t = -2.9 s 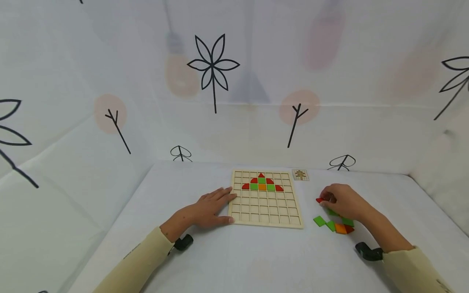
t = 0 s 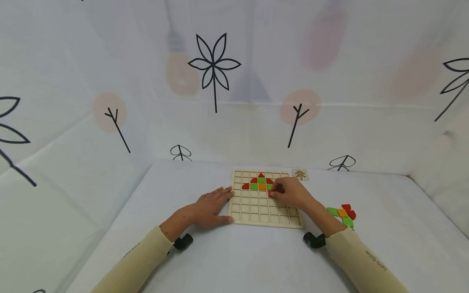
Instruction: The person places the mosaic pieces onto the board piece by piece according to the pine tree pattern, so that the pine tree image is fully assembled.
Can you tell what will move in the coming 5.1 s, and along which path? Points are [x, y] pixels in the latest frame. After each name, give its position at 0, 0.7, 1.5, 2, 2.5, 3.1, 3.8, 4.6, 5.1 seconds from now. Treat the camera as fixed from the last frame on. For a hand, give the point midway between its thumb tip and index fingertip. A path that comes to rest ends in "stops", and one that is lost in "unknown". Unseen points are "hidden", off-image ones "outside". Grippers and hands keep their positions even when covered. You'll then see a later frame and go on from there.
red quarter-circle mosaic piece: [347, 208] [347, 208] [347, 208] [347, 208] [346, 208] [346, 208] [341, 199] [315, 189] [297, 186]
right hand: [279, 194] [282, 195] [324, 189] [347, 199] [356, 207] [355, 207] [346, 200] [321, 192] [305, 186]

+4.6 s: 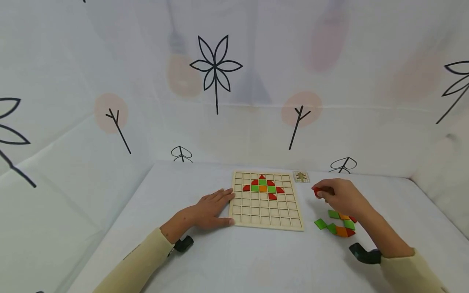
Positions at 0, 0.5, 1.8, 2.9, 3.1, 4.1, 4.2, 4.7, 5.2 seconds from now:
red quarter-circle mosaic piece: [317, 191] [298, 188] [256, 196] stops
right hand: [322, 194] [306, 188] [263, 194] [261, 196] [261, 197] [263, 196] [265, 195] [276, 198] [312, 202]

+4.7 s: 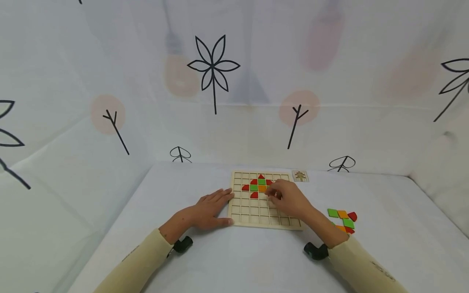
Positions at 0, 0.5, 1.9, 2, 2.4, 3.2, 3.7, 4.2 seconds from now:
green square mosaic piece: [333, 213] [333, 213] [333, 213] [333, 213] [333, 213] [332, 213] [331, 214] [315, 205]
right hand: [275, 198] [311, 201] [353, 214] [352, 214] [339, 215] [341, 215] [339, 216] [322, 207]

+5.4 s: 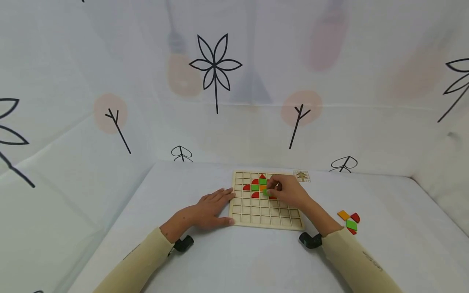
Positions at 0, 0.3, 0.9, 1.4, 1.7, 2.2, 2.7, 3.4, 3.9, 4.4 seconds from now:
red quarter-circle mosaic piece: [355, 217] [355, 217] [355, 217] [355, 217] [355, 218] [355, 218] [356, 219] [347, 216] stops
right hand: [275, 192] [272, 193] [273, 194] [296, 195] [319, 196] [349, 205] [363, 214] [364, 218] [350, 216] [349, 216]

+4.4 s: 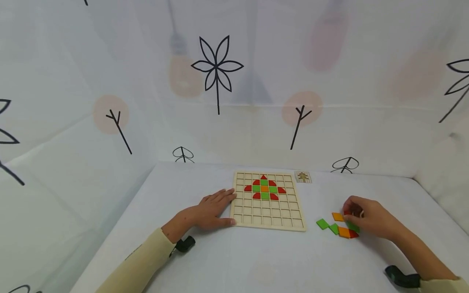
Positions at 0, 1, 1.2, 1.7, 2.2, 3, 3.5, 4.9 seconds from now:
red quarter-circle mosaic piece: [346, 216] [304, 205] [298, 204] [286, 204] stops
right hand: [351, 216] [310, 204] [303, 203] [292, 202] [290, 203] [317, 205] [340, 212] [360, 240]

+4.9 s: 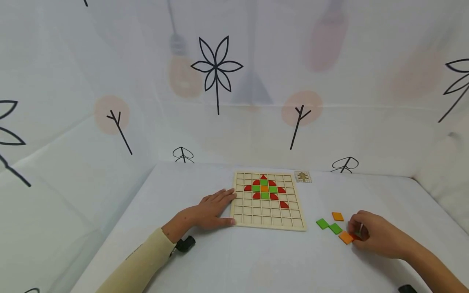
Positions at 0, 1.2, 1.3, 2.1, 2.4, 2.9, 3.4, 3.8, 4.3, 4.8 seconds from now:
red quarter-circle mosaic piece: [355, 236] [353, 236] [350, 234] [315, 218] [301, 213] [278, 207] [262, 201] [251, 201] [247, 203] [247, 204]
right hand: [360, 239] [359, 239] [357, 236] [322, 219] [309, 213] [285, 206] [269, 201] [258, 200] [253, 201] [254, 204]

